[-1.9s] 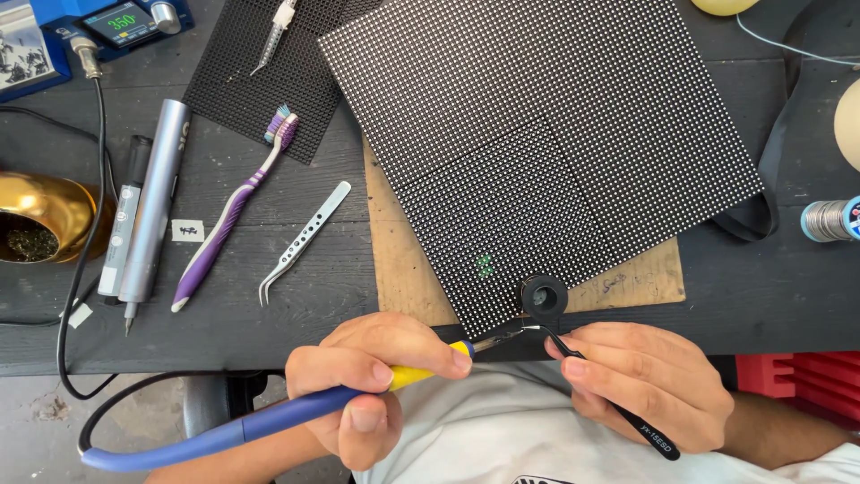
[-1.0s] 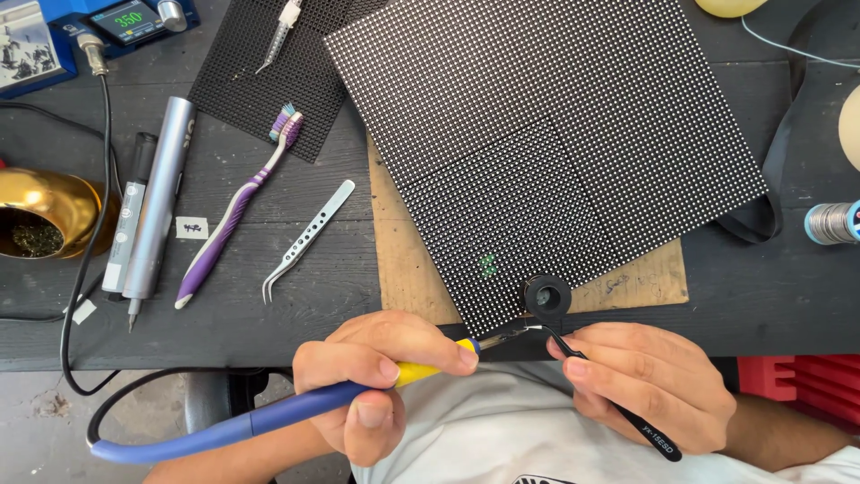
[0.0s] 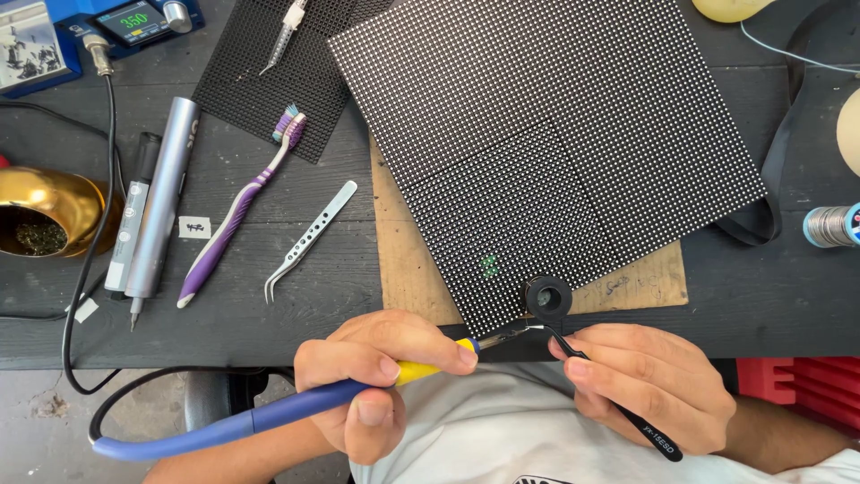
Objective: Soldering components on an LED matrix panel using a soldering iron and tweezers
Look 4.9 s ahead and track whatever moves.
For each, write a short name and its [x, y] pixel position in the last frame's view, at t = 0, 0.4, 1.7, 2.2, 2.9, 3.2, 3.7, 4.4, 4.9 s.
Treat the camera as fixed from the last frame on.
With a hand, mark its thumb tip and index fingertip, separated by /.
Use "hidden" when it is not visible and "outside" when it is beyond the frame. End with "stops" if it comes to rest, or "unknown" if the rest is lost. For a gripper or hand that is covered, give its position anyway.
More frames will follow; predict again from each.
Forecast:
blue and yellow soldering iron: [383, 379] [380, 381] outside outside outside outside [302, 387] [437, 256] [431, 257]
black curved tweezers: [613, 397] [611, 397] hidden hidden hidden [611, 360] [569, 258] [579, 258] [586, 243]
small black spool of copper wire: [548, 297] [548, 297] [548, 297] [548, 297] [548, 297] [558, 306] [530, 243] [526, 249] [532, 238]
left hand: [365, 395]/[381, 373] [361, 397]/[378, 376] outside outside unknown

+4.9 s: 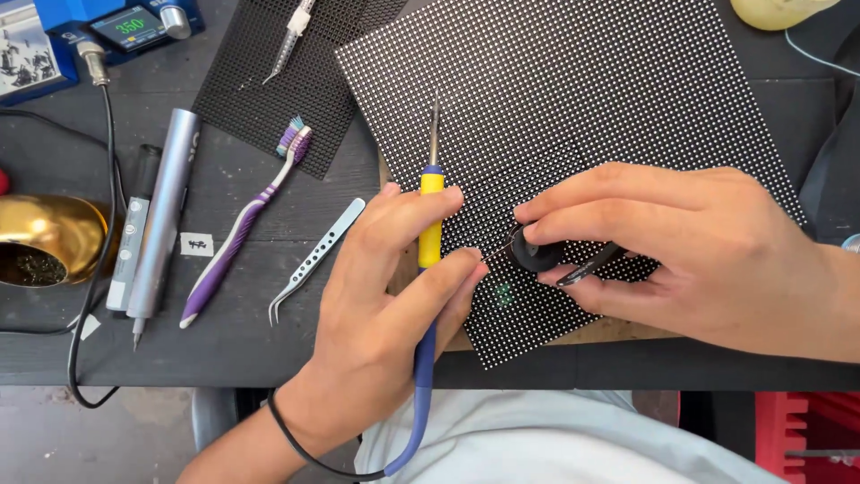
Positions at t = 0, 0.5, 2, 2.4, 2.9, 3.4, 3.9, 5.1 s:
blue and yellow soldering iron: [429, 273] [439, 281] [437, 293] [441, 297] [442, 295] [443, 297] [444, 295] [308, 387]
black curved tweezers: [591, 263] [574, 267] [622, 237] [610, 231] [610, 230] [611, 231] [611, 229] [641, 304]
small black spool of copper wire: [536, 247] [529, 239] [534, 223] stops
left hand: [473, 273]/[473, 259] [485, 282]/[480, 268] [484, 289]/[480, 274] [492, 290]/[481, 278] [489, 288]/[482, 275] [495, 290]/[480, 279] [491, 287]/[477, 281] [333, 401]/[302, 360]
right hand: [555, 277]/[538, 239] [577, 248]/[544, 243] [573, 283]/[558, 256] [561, 280]/[550, 254] [562, 272]/[550, 255] [560, 271]/[549, 257] [560, 268]/[545, 259] [576, 328]/[557, 290]

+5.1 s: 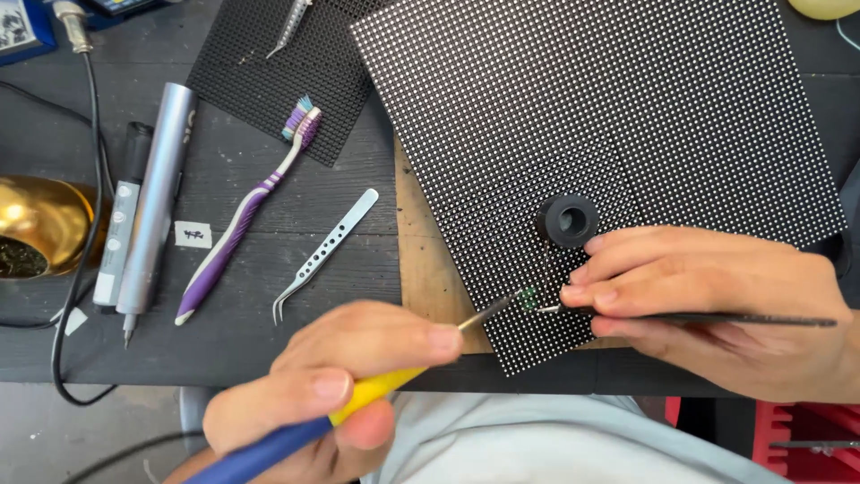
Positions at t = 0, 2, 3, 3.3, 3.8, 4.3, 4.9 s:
blue and yellow soldering iron: [332, 419] outside outside outside outside [357, 472] [406, 458]
black curved tweezers: [688, 317] hidden [664, 339] [654, 346] [645, 368] [639, 373] [659, 374]
left hand: [359, 433]/[326, 390] outside outside outside outside/[398, 466] outside/[341, 482] [393, 470]/[458, 424]
right hand: [610, 339]/[593, 299] [610, 58]/[583, 76] [584, 354]/[584, 329] [580, 353]/[561, 321] [569, 362]/[554, 338] [568, 361]/[557, 340] [600, 357]/[574, 328]

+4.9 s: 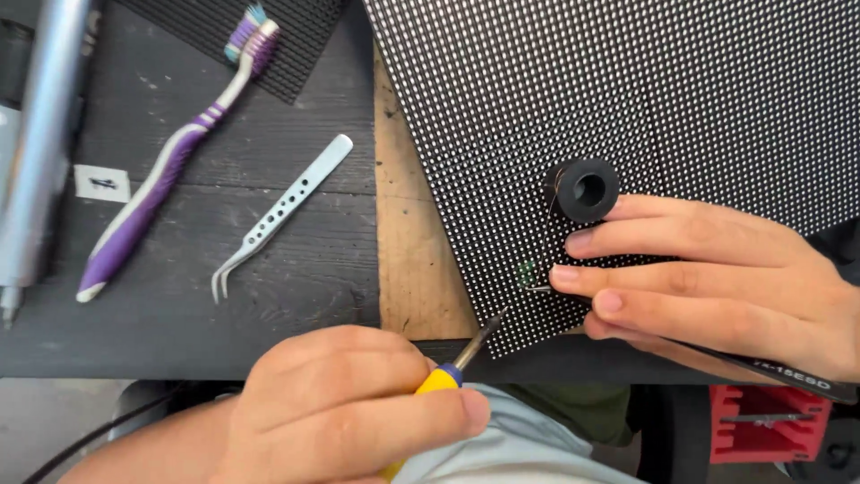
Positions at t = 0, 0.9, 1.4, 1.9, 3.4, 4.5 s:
blue and yellow soldering iron: [403, 450] [437, 414] [441, 410] [446, 406] [435, 399] [482, 394]
black curved tweezers: [692, 347] [667, 332] [679, 330] [675, 331] [691, 331] [696, 328]
left hand: [391, 470]/[464, 407] [443, 419]/[483, 408] [454, 410]/[485, 401] [462, 399]/[492, 399] [436, 431]/[466, 404] [505, 372]/[527, 381]
right hand: [615, 328]/[596, 294] [589, 324]/[584, 289] [603, 334]/[580, 286] [615, 330]/[579, 294] [640, 336]/[598, 287] [623, 329]/[596, 287]

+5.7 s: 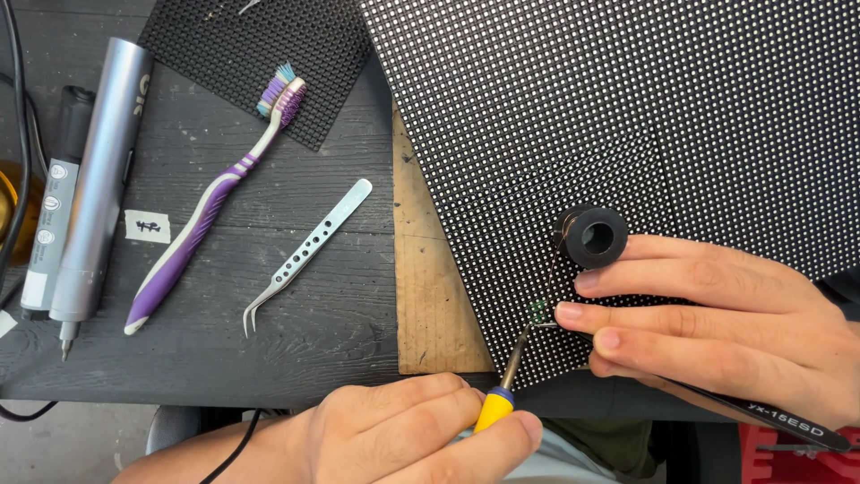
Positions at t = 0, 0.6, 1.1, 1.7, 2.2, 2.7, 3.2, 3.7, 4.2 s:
left hand: [505, 419]/[523, 423] [500, 438]/[516, 433] [494, 443]/[516, 437] [494, 442]/[513, 440] [498, 442]/[514, 437] [509, 431]/[526, 436] [504, 432]/[524, 437] [497, 436]/[518, 438] [503, 431]/[525, 439]
right hand: [635, 383]/[597, 341] [622, 380]/[594, 341] [638, 386]/[585, 337] [630, 388]/[600, 338] [648, 387]/[607, 344] [666, 391]/[604, 344] [622, 367]/[593, 324] [614, 367]/[594, 334] [617, 359]/[599, 330]

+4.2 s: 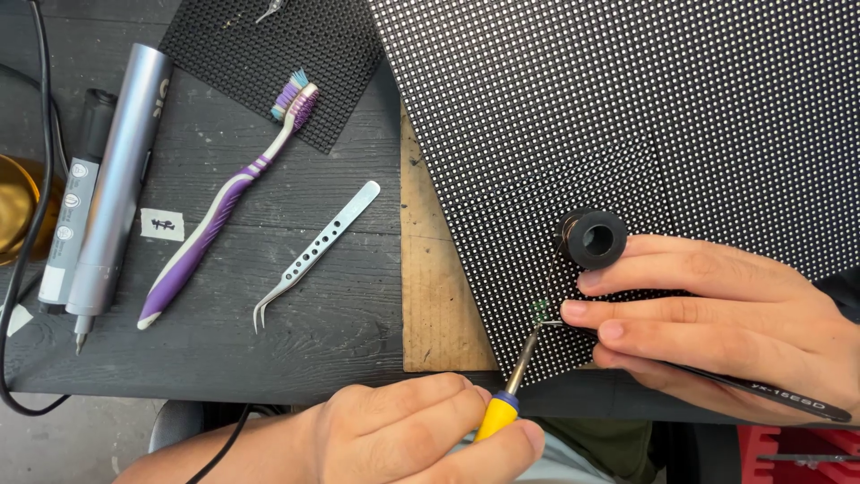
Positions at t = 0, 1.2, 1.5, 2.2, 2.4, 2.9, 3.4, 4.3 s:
blue and yellow soldering iron: [486, 440] [492, 440] [491, 441] [487, 446] [481, 448] outside outside [403, 411]
black curved tweezers: [701, 372] [702, 372] [702, 370] [697, 360] [708, 360] [812, 322] [702, 136] [688, 160]
left hand: [506, 422]/[528, 430] [513, 423]/[529, 422] [510, 426]/[529, 425] [507, 429]/[524, 430] [497, 435]/[516, 432] outside outside [411, 444]/[447, 390]
right hand: [616, 354]/[599, 326] [618, 352]/[594, 318] [619, 357]/[590, 316] [607, 362]/[597, 323] [611, 360]/[586, 315] [726, 317]/[695, 257] [686, 191]/[690, 131] outside

